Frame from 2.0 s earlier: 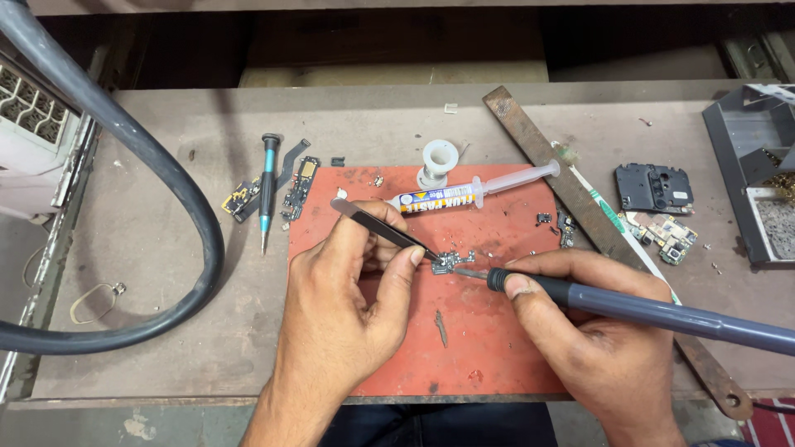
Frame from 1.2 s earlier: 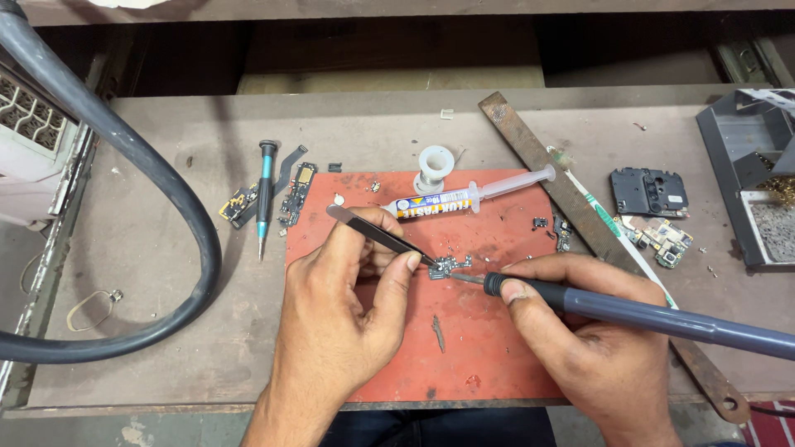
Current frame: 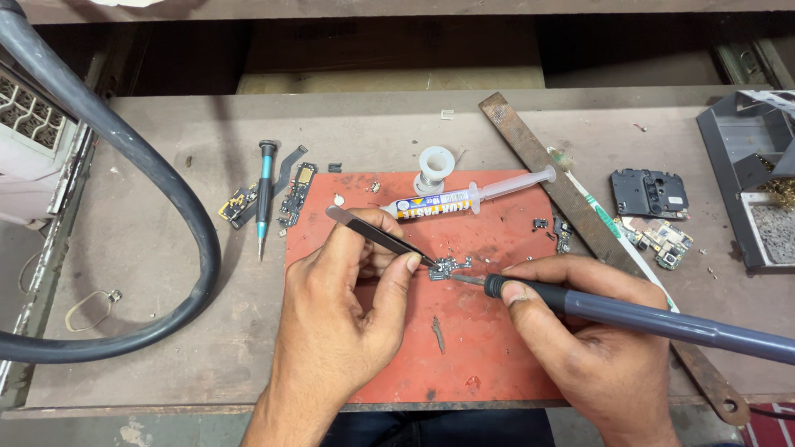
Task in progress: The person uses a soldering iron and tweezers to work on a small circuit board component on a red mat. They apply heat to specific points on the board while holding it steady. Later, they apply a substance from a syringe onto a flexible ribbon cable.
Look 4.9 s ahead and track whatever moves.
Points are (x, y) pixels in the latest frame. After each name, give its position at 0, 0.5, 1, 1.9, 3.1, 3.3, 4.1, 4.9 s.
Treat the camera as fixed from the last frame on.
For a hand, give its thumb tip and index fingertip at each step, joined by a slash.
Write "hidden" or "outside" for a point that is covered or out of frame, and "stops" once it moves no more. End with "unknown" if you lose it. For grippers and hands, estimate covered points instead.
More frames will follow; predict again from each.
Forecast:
right hand: (515, 289)/(515, 277) (516, 288)/(516, 277) (514, 286)/(515, 277) (517, 285)/(516, 274) (522, 280)/(521, 272) stops

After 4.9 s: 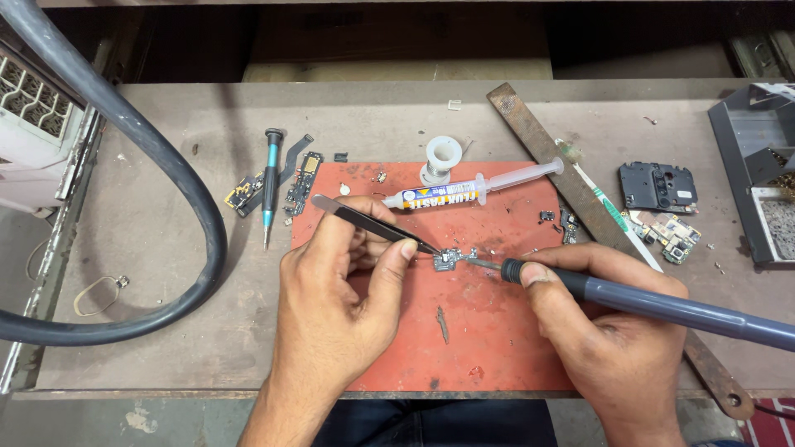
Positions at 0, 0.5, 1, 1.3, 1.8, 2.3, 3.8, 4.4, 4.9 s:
black metal tweezers: (376, 226) (372, 228) (376, 231) (377, 232) (372, 231) (369, 230) (390, 238) (392, 240) (377, 234)
left hand: (405, 244)/(389, 222) (401, 242)/(386, 224) (405, 246)/(391, 222) (405, 244)/(390, 224) (401, 241)/(389, 221) (397, 244)/(385, 223) (417, 255)/(405, 231) (420, 255)/(410, 237) (407, 245)/(394, 225)

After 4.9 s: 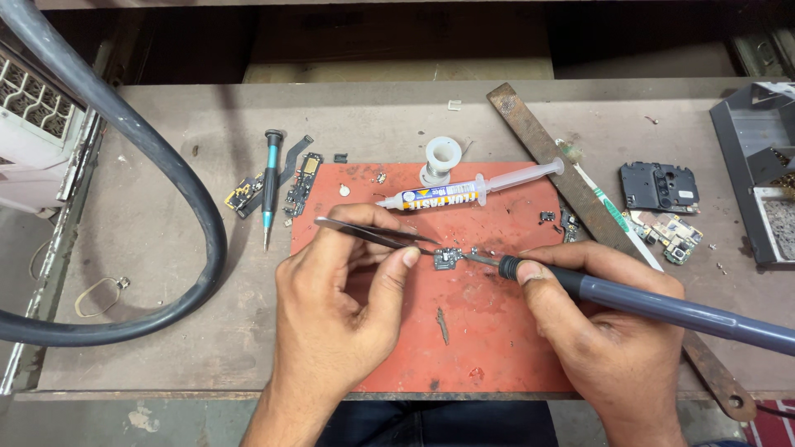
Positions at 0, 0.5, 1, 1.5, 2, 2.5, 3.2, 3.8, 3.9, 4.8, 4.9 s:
blue-handled soldering iron: (629, 298) (628, 298) (627, 299) (625, 298) (622, 297) (629, 298) (627, 284) stops
black metal tweezers: (376, 235) (389, 240) stops
left hand: (407, 246)/(394, 225) (417, 254)/(405, 237) (419, 254)/(409, 240) (419, 254)/(409, 240) (420, 255)/(407, 237) (420, 255)/(408, 237) (418, 257)/(409, 239) (420, 257)/(407, 242) (418, 257)/(406, 242) (419, 259)/(403, 254) (421, 257)/(398, 256)
right hand: (531, 268)/(529, 262) (532, 268)/(530, 262) (532, 268)/(531, 260) (530, 267)/(528, 257) (527, 266)/(529, 253) (528, 276)/(533, 245) (526, 264)/(530, 252) stops

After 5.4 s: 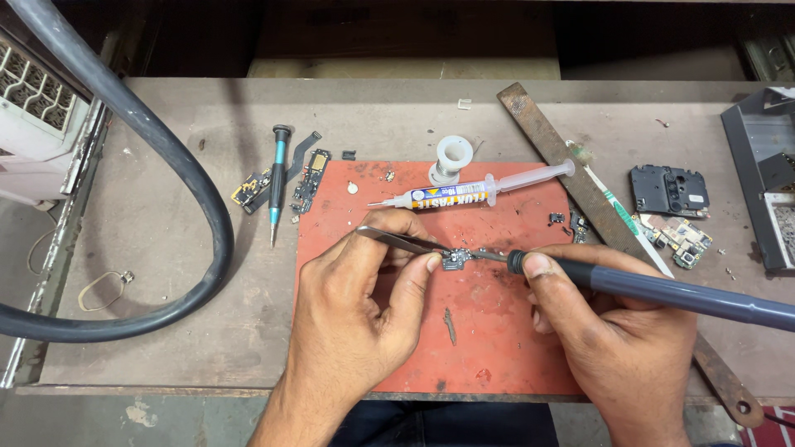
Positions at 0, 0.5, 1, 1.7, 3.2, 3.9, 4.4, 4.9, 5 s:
blue-handled soldering iron: (637, 286) (635, 287) (637, 287) (637, 288) (716, 324) (715, 322) (764, 322) outside outside
black metal tweezers: (404, 241) (403, 241) (403, 241) (404, 241) (423, 239) (434, 231) (440, 230) (477, 235) (477, 235)
left hand: (430, 258)/(414, 249) (430, 257)/(407, 257) (430, 258)/(414, 246) (429, 257)/(416, 245) (442, 250)/(439, 230) (442, 247)/(433, 221) (444, 248)/(453, 209) outside outside
right hand: (537, 262)/(538, 254) (535, 265)/(536, 255) (538, 264)/(539, 257) (538, 265)/(538, 257) (575, 266)/(573, 241) (571, 265)/(571, 241) (619, 264)/(640, 238) outside outside

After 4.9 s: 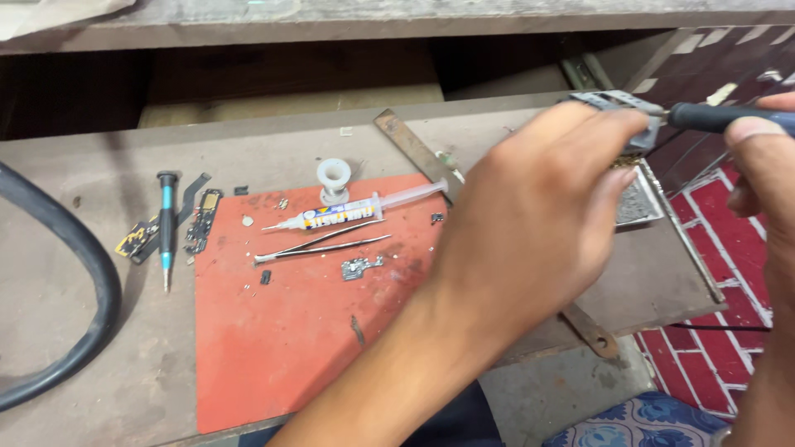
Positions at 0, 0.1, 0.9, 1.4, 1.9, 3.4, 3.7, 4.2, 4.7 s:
blue-handled soldering iron: (758, 120) (787, 124) outside outside (602, 157) stops
black metal tweezers: (323, 245) (323, 245) (323, 245) (323, 245) (323, 245) (362, 210) (390, 205) (419, 226) (412, 230)
left hand: (624, 177)/(628, 130) (670, 148)/(680, 105) (662, 109)/(681, 91) (621, 124)/(656, 98) (640, 125)/(672, 80) (304, 214)/(318, 177) (351, 225)/(364, 197) (290, 258)/(296, 235) (268, 258)/(278, 232)
right hand: (756, 146)/(761, 131) (757, 140)/(767, 122) (726, 118)/(731, 114) (705, 124)/(730, 109) (649, 185)/(660, 193) (401, 235)/(373, 203) (385, 245)/(366, 209) (403, 254)/(393, 229) (400, 256)/(388, 238)

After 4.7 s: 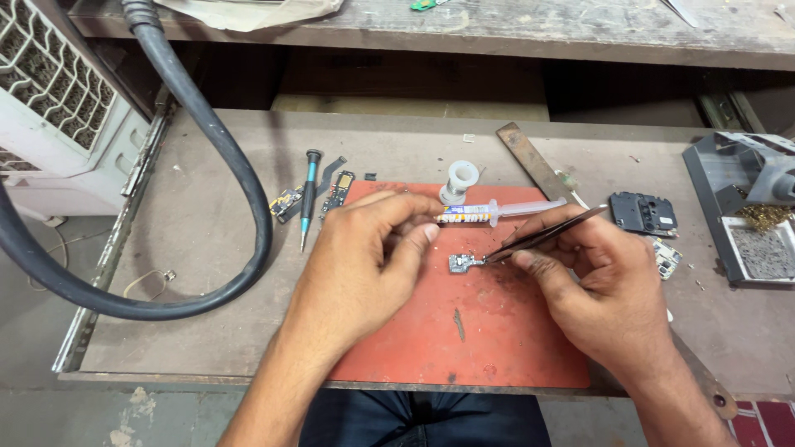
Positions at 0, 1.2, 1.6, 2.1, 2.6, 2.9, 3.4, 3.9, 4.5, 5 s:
black metal tweezers: (543, 235) (373, 134) (429, 133) (489, 157) (459, 196) (450, 203) (442, 219) (375, 123) (336, 104) (344, 108)
small dark circuit board: (462, 262) (319, 194) hidden hidden hidden hidden hidden (310, 202) stops
left hand: (424, 228)/(433, 208) (279, 161)/(284, 135) (326, 162)/(332, 136) (334, 153)/(342, 126) (314, 163)/(319, 132) (343, 171)/(351, 145) (342, 153)/(350, 145) (287, 158)/(291, 147) (293, 188)/(300, 176) (293, 197)/(303, 183)
right hand: (529, 255)/(522, 236) (354, 161)/(351, 142) (404, 168)/(399, 141) (463, 186)/(457, 157) (455, 224)/(441, 187) (456, 229)/(439, 188) (452, 241)/(430, 209) (364, 154)/(355, 136) (329, 123)/(324, 98) (339, 129)/(334, 106)

